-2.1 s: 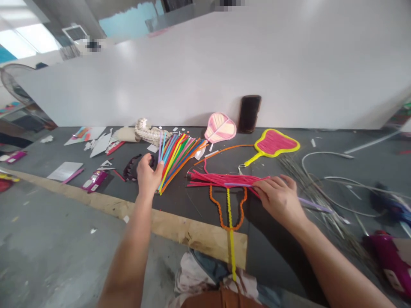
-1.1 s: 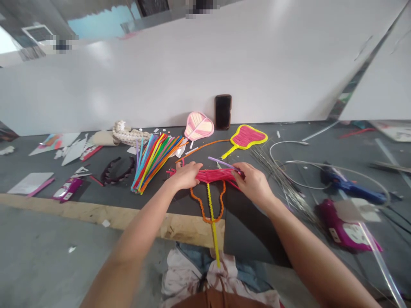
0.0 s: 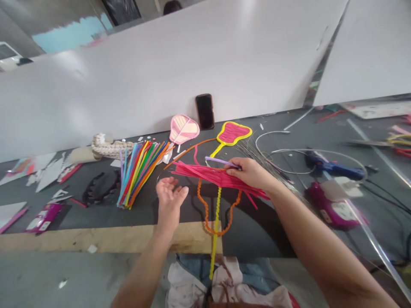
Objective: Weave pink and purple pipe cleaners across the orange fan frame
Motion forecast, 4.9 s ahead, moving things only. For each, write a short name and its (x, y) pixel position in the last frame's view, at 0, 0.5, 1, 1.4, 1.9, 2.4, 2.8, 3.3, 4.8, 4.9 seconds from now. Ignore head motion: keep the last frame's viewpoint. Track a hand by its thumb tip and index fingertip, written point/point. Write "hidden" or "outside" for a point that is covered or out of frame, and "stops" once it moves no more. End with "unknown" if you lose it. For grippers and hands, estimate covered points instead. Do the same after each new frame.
orange fan frame with pink strands and yellow handle: (220, 191) (215, 186) (202, 178) (201, 177) (206, 178) (209, 182) (211, 184) (215, 187) stops
purple pipe cleaner: (243, 169) (244, 162) (251, 170) (234, 177) (239, 181) (238, 182) (240, 183) (235, 185) (219, 184) (219, 185)
left hand: (183, 186)/(170, 176) (213, 189)/(213, 185) (200, 180)/(198, 175) (199, 178)/(199, 174) (203, 182)/(204, 175) (205, 180)/(200, 180) (208, 182)/(210, 179) (213, 191)/(216, 189) (203, 185)/(208, 186) (204, 185)/(207, 187)
right hand: (229, 171)/(226, 173) (228, 164)/(225, 155) (224, 172)/(220, 173) (216, 175)/(212, 172) (217, 174)/(217, 177) (223, 175)/(222, 179) (210, 182)/(208, 182) (205, 188)/(201, 190) (222, 183)/(225, 187) (221, 182)/(224, 187)

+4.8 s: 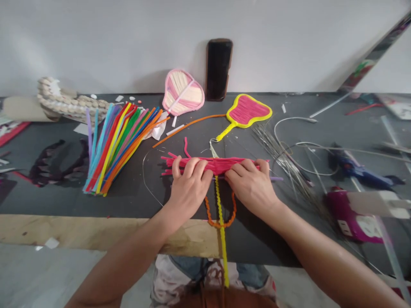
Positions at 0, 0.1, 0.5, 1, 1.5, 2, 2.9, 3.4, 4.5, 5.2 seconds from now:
purple pipe cleaner: (225, 177) (224, 177) (221, 177) (220, 179) (220, 177) (215, 177) (221, 177) (220, 177) (219, 175) (216, 175)
left hand: (206, 176)/(210, 177) (206, 176)/(209, 178) (206, 174)/(208, 178) (206, 175)/(207, 180) (207, 177)/(208, 180) (176, 170)/(172, 176) (182, 167)/(180, 169) (198, 173)/(204, 168) (210, 178)/(211, 172) (210, 177)/(209, 176)
right hand: (228, 175)/(231, 180) (227, 174)/(230, 180) (226, 173)/(229, 179) (225, 177)/(228, 182) (226, 174)/(229, 181) (241, 169)/(242, 170) (261, 166)/(259, 167) (241, 173)/(235, 166) (229, 172)/(226, 173) (224, 173)/(224, 174)

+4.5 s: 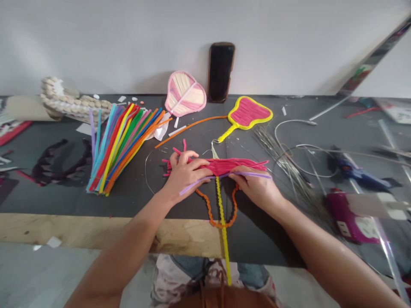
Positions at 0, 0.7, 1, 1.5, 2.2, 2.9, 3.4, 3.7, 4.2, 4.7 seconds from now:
orange fan frame with pink strands and yellow handle: (218, 182) (218, 182) (217, 182) (215, 180) (213, 178) stops
purple pipe cleaner: (221, 175) (217, 176) (218, 176) (214, 173) (213, 171) (213, 170) (212, 169) stops
left hand: (211, 179)/(213, 173) (212, 178)/(211, 177) (211, 177)/(211, 177) (212, 173)/(211, 172) (210, 169)/(207, 170) (209, 170)/(211, 168) (209, 168)/(205, 170) (207, 167)/(206, 169) (209, 167)/(208, 170) (211, 170)/(210, 172)
right hand: (231, 173)/(228, 173) (226, 173)/(225, 175) (225, 174)/(223, 176) (222, 171)/(221, 173) (219, 170)/(221, 173) (220, 168)/(220, 169) (218, 169)/(220, 172) (218, 169)/(219, 171) (218, 169)/(219, 171) (216, 169)/(215, 171)

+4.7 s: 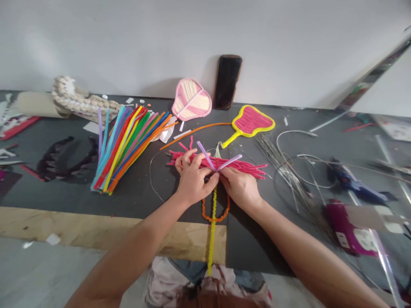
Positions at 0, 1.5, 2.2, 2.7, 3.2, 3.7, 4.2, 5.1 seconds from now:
purple pipe cleaner: (216, 171) (214, 170) (212, 168) (214, 160) (216, 169) (215, 172) stops
left hand: (215, 174)/(213, 176) (212, 169)/(212, 171) (210, 168)/(211, 171) (205, 168)/(210, 170) (208, 167)/(210, 170) (204, 168)/(210, 172) (201, 170)/(213, 172) (200, 176)/(212, 176)
right hand: (219, 173)/(218, 176) (220, 176)/(216, 178) (215, 194)/(209, 194) (218, 169)/(204, 161) (219, 171)/(214, 171) (221, 174)/(216, 172) (221, 176)/(216, 175) (253, 158)/(242, 156)

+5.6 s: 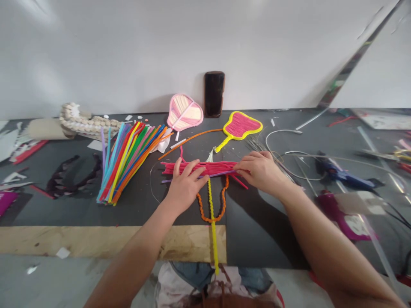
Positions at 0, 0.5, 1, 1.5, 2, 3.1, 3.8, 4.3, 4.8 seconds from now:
left hand: (196, 181)/(210, 179) (195, 184)/(212, 178) (196, 183)/(210, 180) (187, 183)/(204, 179) (214, 190)/(214, 174) (212, 196)/(213, 181) (212, 194)/(212, 181) (212, 195)/(213, 181) (211, 197)/(212, 178)
right hand: (237, 169)/(235, 172) (240, 173)/(236, 178) (216, 184)/(209, 171) (208, 201)/(209, 174) (210, 197)/(209, 174) (228, 161)/(223, 165) (226, 165)/(217, 165) (239, 163)/(226, 162) (210, 193)/(211, 168)

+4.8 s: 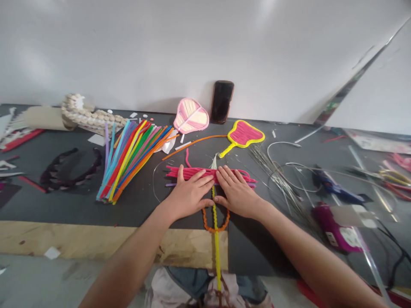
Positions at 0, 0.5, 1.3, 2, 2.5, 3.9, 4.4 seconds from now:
purple pipe cleaner: (107, 150) (107, 150) (107, 150) (107, 156) (107, 151) (196, 160) (262, 182)
left hand: (215, 202)/(217, 182) (211, 198)/(203, 172) (141, 208)/(129, 191) (118, 169)/(117, 169) (110, 155)/(101, 153) (175, 170)/(175, 172) (212, 183)/(210, 181)
right hand: (213, 197)/(215, 173) (212, 197)/(215, 173) (252, 164)/(241, 155) (253, 170)/(243, 168) (248, 173)/(237, 173) (252, 178)/(241, 175) (248, 181)/(239, 183)

